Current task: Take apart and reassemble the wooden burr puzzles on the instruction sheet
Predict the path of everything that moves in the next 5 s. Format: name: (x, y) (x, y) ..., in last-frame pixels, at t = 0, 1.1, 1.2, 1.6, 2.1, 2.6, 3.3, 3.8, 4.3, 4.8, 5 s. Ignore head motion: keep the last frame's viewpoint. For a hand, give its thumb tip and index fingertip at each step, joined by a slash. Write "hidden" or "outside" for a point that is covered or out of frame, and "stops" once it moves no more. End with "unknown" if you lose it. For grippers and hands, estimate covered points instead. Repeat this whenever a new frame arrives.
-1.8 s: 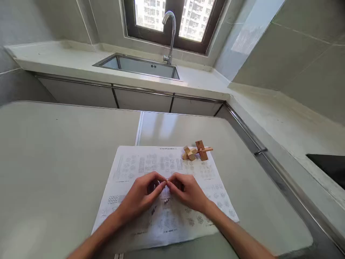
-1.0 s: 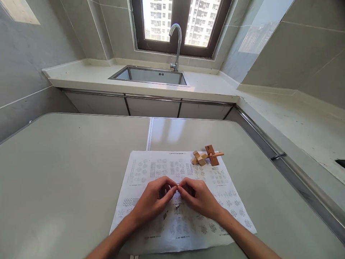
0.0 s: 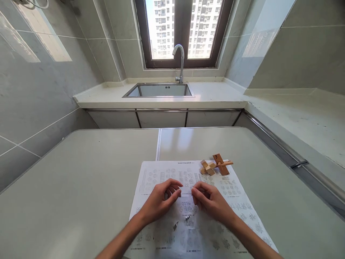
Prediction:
flat notched brown wooden puzzle piece: hidden hidden hidden hidden (189, 190) (185, 196) (191, 189) (191, 190) (184, 196) (173, 183) (162, 172)
flat notched brown wooden puzzle piece: (221, 164) (221, 164) (221, 164) (225, 163) (190, 197) (185, 202) (181, 190) (181, 189) (184, 182) (190, 181) (192, 181)
flat slotted brown wooden puzzle piece: hidden hidden hidden hidden (189, 202) (185, 211) (185, 201) (184, 200) (192, 185) stops
left hand: (182, 191)/(183, 189) (172, 185)/(173, 187) (172, 185)/(173, 188) (172, 186)/(173, 188) (190, 218)/(184, 183) (194, 236)/(186, 186) (188, 216)/(187, 195) (184, 214)/(185, 193) (181, 195)/(177, 196) (169, 181)/(168, 186) (160, 172)/(157, 176)
right hand: (191, 189)/(194, 199) (223, 165)/(222, 172) (222, 166)/(223, 172) (218, 169)/(211, 179) (189, 208)/(190, 222) (199, 194)/(204, 216) (195, 193)/(200, 208) (194, 195)/(195, 208) (193, 193)/(192, 202) (195, 188)/(197, 200) (196, 189)/(186, 191)

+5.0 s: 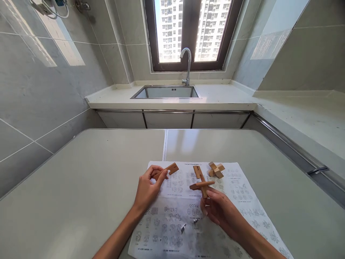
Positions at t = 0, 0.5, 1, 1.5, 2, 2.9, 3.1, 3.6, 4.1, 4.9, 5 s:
flat notched brown wooden puzzle piece: (171, 170) (161, 171) (160, 171) (160, 170) (159, 172) stops
flat notched brown wooden puzzle piece: (201, 181) (192, 193) (191, 194) (191, 196) stops
flat slotted brown wooden puzzle piece: (202, 185) (197, 196) (195, 199) (195, 200) (195, 203) (194, 202) (194, 202) (200, 203) (200, 202) (203, 204) (203, 204)
left hand: (168, 170)/(165, 174) (161, 169)/(158, 173) (160, 169)/(157, 174) (159, 169)/(156, 174) (160, 169)/(159, 170) (183, 187)/(184, 192) stops
right hand: (205, 189)/(194, 191) (202, 195)/(194, 203) (201, 197)/(194, 204) (202, 198)/(197, 208) (203, 200)/(197, 210) (205, 205)/(189, 188) (204, 204)/(190, 189) (204, 200)/(196, 191) (204, 197)/(196, 188) (204, 197)/(198, 191) (204, 197)/(198, 192)

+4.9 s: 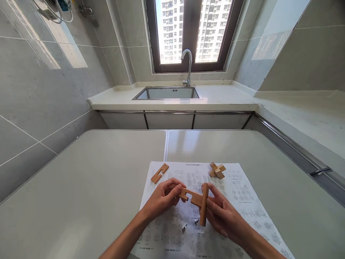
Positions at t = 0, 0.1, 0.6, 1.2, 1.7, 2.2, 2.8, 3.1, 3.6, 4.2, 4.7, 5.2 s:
flat notched brown wooden puzzle piece: (192, 197) (192, 197) (192, 197) (192, 198) (195, 198) (198, 199) (194, 188) (194, 188) (188, 188) (187, 192) (189, 190) (191, 187)
flat slotted brown wooden puzzle piece: (204, 204) (204, 204) (204, 203) (205, 205) (210, 206) (216, 206) (201, 202) (196, 200) (198, 203) (197, 204) (195, 206) (193, 206)
left hand: (183, 185)/(185, 191) (183, 185)/(185, 190) (182, 184)/(184, 190) (184, 185)/(185, 191) (185, 188)/(186, 193) (186, 189)/(187, 193) (185, 187)/(184, 183) (192, 194)/(191, 189) (189, 192)/(187, 188) (186, 196)/(186, 195) (184, 195)/(183, 195) (194, 207)/(195, 198)
right hand: (205, 197)/(199, 191) (205, 197)/(199, 192) (205, 196)/(199, 189) (204, 197)/(202, 190) (206, 199)/(204, 194) (214, 199)/(211, 194) (203, 199)/(199, 187) (201, 194)/(196, 187) (198, 195)/(195, 187) (199, 196)/(198, 189) stops

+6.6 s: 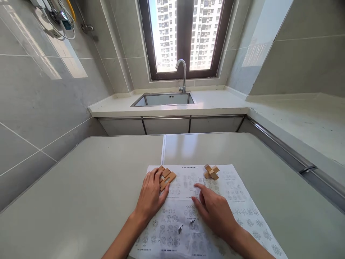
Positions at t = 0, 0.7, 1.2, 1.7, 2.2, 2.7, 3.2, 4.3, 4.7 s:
left hand: (166, 184)/(165, 172) (172, 192)/(177, 184) (179, 198)/(184, 197) stops
right hand: (195, 196)/(194, 187) (197, 195)/(193, 188) (197, 194)/(194, 196) (197, 195)/(194, 198) (197, 193)/(195, 196) (199, 193)/(196, 196) (198, 193)/(196, 196) (209, 174)/(202, 181) (214, 173)/(211, 176)

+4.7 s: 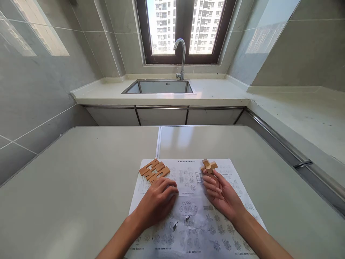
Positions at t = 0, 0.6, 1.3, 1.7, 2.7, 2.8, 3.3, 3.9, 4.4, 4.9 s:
light wooden notched puzzle block: (209, 168) (191, 200) (182, 211) (182, 207) (175, 200) (173, 197) (172, 193) (177, 197) (182, 205) (178, 195)
light wooden notched puzzle block: hidden hidden (190, 210) (189, 202) (188, 205) (187, 205) (190, 188) (191, 192) (189, 193) (186, 194)
light wooden puzzle block with printed mark: hidden hidden (178, 201) (179, 196) (175, 190) (173, 189) (172, 184) (177, 188) (182, 193) (192, 184)
left hand: (174, 194)/(179, 195) (180, 214)/(187, 186) (189, 245)/(188, 201) (193, 231)/(183, 200) (182, 215)/(179, 189) (177, 211)/(177, 187) (180, 202)/(175, 182) (186, 209)/(179, 184) (193, 223)/(185, 190) (188, 210)/(178, 184)
right hand: (212, 170)/(209, 173) (195, 210)/(193, 222) (186, 220)/(190, 230) (186, 208)/(184, 211) (191, 208)/(177, 198) (190, 208)/(176, 200) (192, 192)/(186, 184) (191, 195)/(188, 189) (188, 203)/(184, 194) (193, 193)/(190, 193)

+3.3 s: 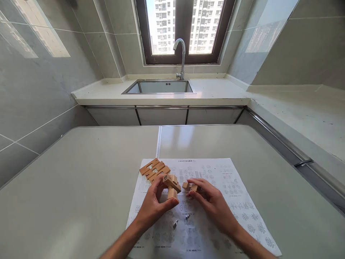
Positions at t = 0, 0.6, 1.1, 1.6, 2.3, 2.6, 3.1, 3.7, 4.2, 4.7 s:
light wooden notched puzzle block: (172, 191) (177, 196) (182, 204) (177, 194) (177, 194) (178, 194) (178, 197) (169, 192) (166, 179) (160, 180)
light wooden notched puzzle block: (190, 187) (191, 191) (189, 192) (186, 193) (186, 193) (186, 193) (184, 197) (175, 194) (171, 182) (166, 183)
light wooden puzzle block with printed mark: (172, 183) (176, 187) (181, 192) (191, 183) (193, 180) (195, 186) (189, 192) (180, 195) (174, 187) (173, 185)
left hand: (179, 200)/(174, 181) (185, 208)/(179, 183) (192, 222)/(184, 189) (188, 208)/(178, 183) (181, 204)/(175, 183) (182, 205)/(177, 183) (183, 207)/(181, 186) (176, 204)/(182, 190) (168, 193)/(173, 180) (175, 207)/(177, 217)
right hand: (191, 190)/(186, 183) (191, 194)/(187, 188) (188, 202)/(183, 193) (193, 192)/(190, 191) (195, 188)/(199, 195) (198, 191)/(204, 197) (193, 200)/(198, 203) (190, 212)/(179, 197) (192, 205)/(181, 194) (191, 203)/(183, 202)

